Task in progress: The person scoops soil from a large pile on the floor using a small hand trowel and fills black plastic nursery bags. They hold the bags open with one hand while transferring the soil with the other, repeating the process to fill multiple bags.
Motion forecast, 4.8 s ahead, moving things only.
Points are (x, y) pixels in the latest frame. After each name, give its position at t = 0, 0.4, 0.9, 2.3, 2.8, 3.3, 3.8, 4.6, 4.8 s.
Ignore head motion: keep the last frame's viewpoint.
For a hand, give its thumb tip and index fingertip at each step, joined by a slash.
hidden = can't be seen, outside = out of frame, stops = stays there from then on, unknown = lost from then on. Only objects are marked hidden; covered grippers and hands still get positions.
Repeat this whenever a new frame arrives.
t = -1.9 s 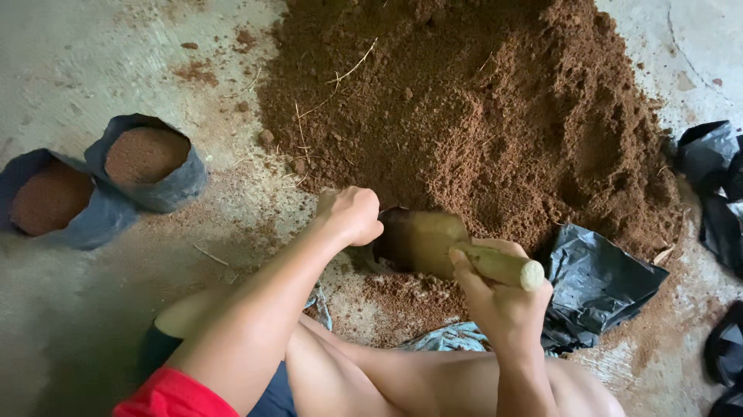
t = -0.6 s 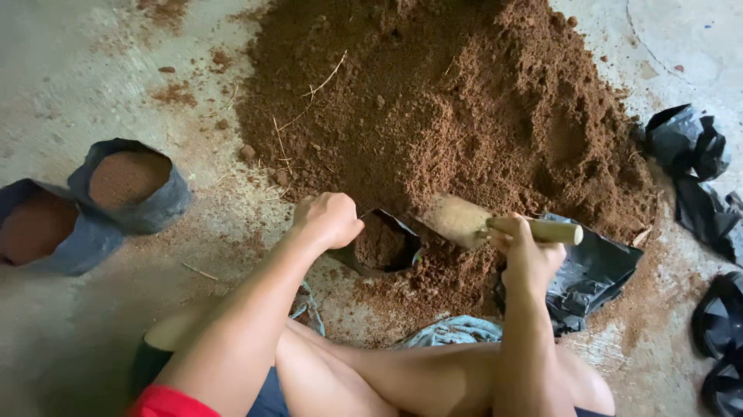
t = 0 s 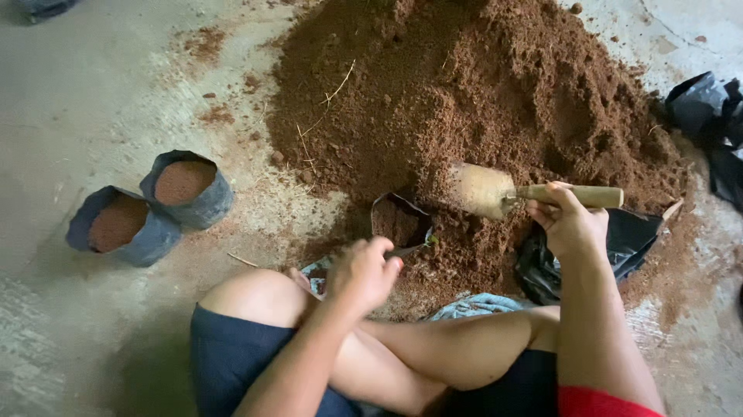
hand trowel with wooden handle: (513, 193) (499, 201) (468, 209) (415, 235) (422, 252) (444, 220) (551, 172) (507, 197) (518, 197)
left hand: (395, 260)/(389, 246) (404, 281)/(392, 242) (407, 283)/(389, 258) (414, 301)/(395, 277) (417, 306)/(398, 278) (416, 302)/(400, 282) (420, 300)/(402, 276) (416, 293)/(398, 263) (410, 276)/(386, 246)
right hand: (546, 183)/(557, 188) (531, 190)/(537, 187) (472, 232)/(480, 214) (421, 293)/(427, 265) (433, 297)/(420, 283) (454, 268)/(451, 253) (549, 179)/(562, 174) (525, 194)/(538, 193) (546, 191)/(551, 197)

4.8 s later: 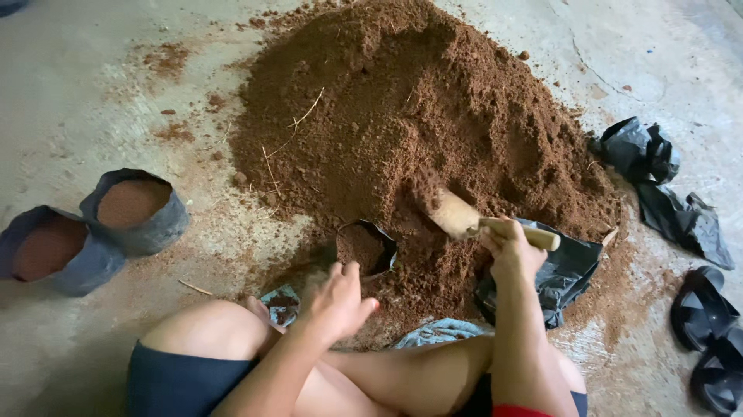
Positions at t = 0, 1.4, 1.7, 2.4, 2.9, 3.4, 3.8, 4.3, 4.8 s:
hand trowel with wooden handle: (478, 224) (426, 247) (425, 246) (415, 246) (392, 265) (390, 261) (398, 256) (530, 219) (502, 230)
left hand: (377, 302)/(353, 271) (347, 216)/(345, 260) (348, 221)/(347, 263) (350, 217)/(349, 265) (339, 210)/(341, 252) (339, 210)/(338, 251) (339, 211)/(350, 245) (357, 230)/(335, 239) (325, 241)/(297, 245)
right hand: (504, 218)/(508, 224) (433, 262)/(442, 241) (431, 250)/(441, 238) (414, 277)/(415, 273) (413, 312)/(388, 293) (403, 309)/(387, 293) (405, 300)/(395, 288) (530, 229)/(546, 220) (522, 224)/(532, 223)

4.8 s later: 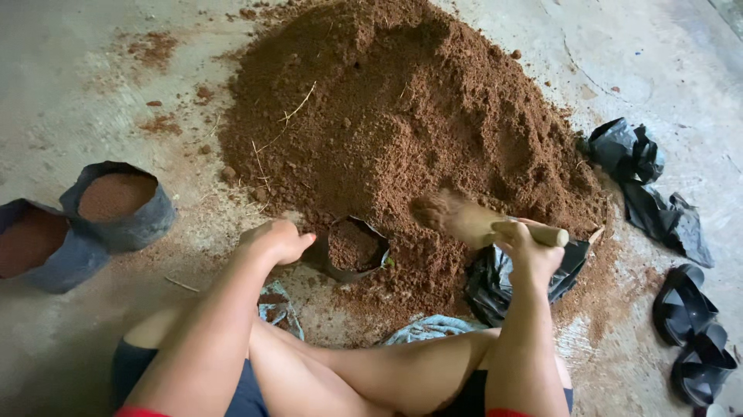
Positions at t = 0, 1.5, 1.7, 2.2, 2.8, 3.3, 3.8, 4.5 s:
hand trowel with wooden handle: (491, 228) (430, 247) (431, 245) (430, 240) (422, 246) (420, 249) (423, 250) (417, 243)
left hand: (315, 238)/(286, 242) (333, 247)/(324, 253) stops
right hand: (510, 222)/(521, 222) (455, 232)/(459, 229) (441, 238)/(446, 232) (429, 269)/(436, 252) (428, 248)/(439, 236) (427, 250)/(432, 238) (430, 251)/(440, 243) (421, 249)/(429, 235)

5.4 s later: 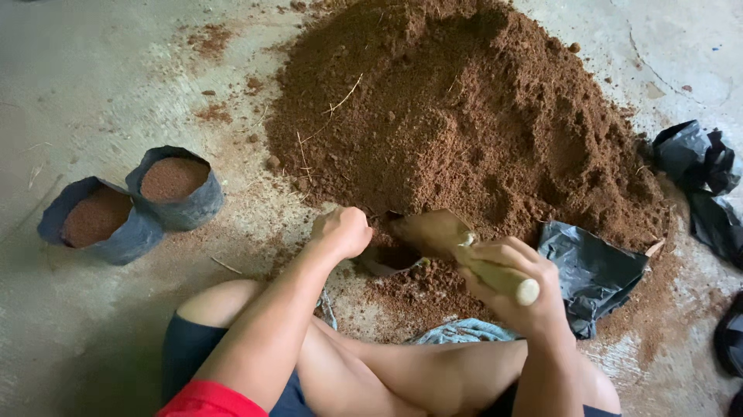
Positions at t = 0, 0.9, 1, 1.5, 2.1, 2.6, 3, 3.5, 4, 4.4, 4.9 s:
hand trowel with wooden handle: (464, 246) (519, 200) (517, 200) (518, 216) (521, 220) (511, 234) (482, 251) (467, 244) (457, 242) stops
right hand: (463, 272)/(470, 259) (511, 213)/(525, 201) (508, 216)/(521, 204) (519, 220)/(532, 211) (546, 222)/(556, 224) (555, 227)/(561, 226) (515, 237)/(520, 233) (475, 242)/(485, 234) (458, 258)/(467, 236) stops

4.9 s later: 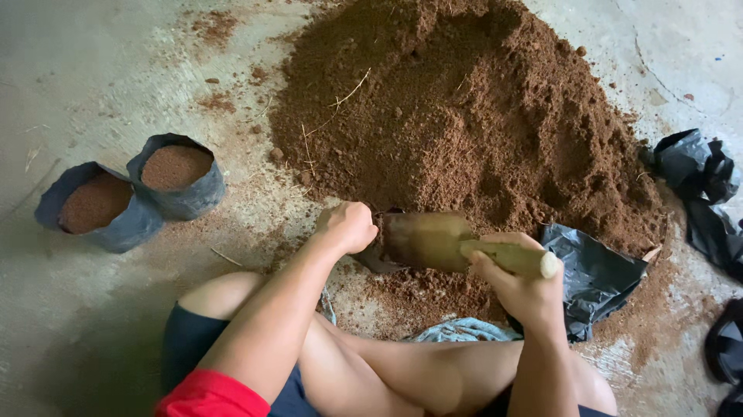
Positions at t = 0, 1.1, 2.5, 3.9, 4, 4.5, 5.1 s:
hand trowel with wooden handle: (466, 244) (514, 243) (536, 227) (477, 251) (478, 244) (475, 241) (482, 241)
right hand: (465, 257)/(478, 237) (543, 242)/(546, 235) (538, 229)/(550, 225) (508, 237)/(511, 233) (504, 234)/(508, 230) (475, 253)/(487, 236) (484, 250)/(495, 235)

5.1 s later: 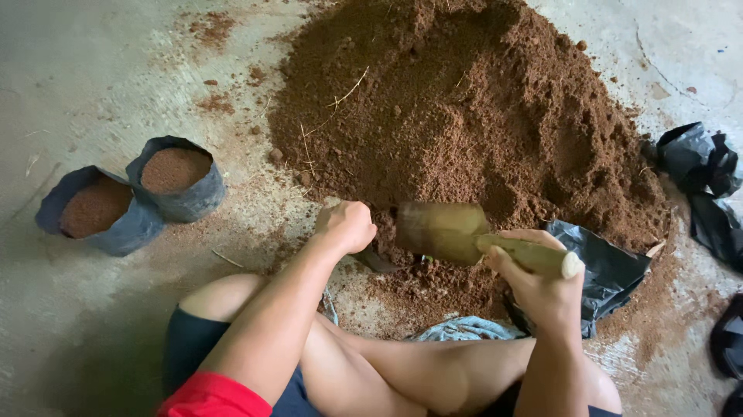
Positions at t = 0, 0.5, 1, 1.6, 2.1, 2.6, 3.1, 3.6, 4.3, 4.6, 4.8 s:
hand trowel with wooden handle: (483, 240) (488, 245) (460, 238) (485, 249) (528, 243) (506, 230) (504, 241) (496, 239) (507, 211) (497, 215) (497, 215)
right hand: (485, 248)/(496, 233) (494, 251)/(503, 237) (470, 240)/(476, 229) (508, 241)/(514, 233) (554, 236)/(557, 232) (530, 224)/(540, 225) (530, 240)/(542, 228) (501, 249)/(513, 231) (525, 218)/(528, 221) (459, 224)/(465, 237) (427, 239)/(430, 245)

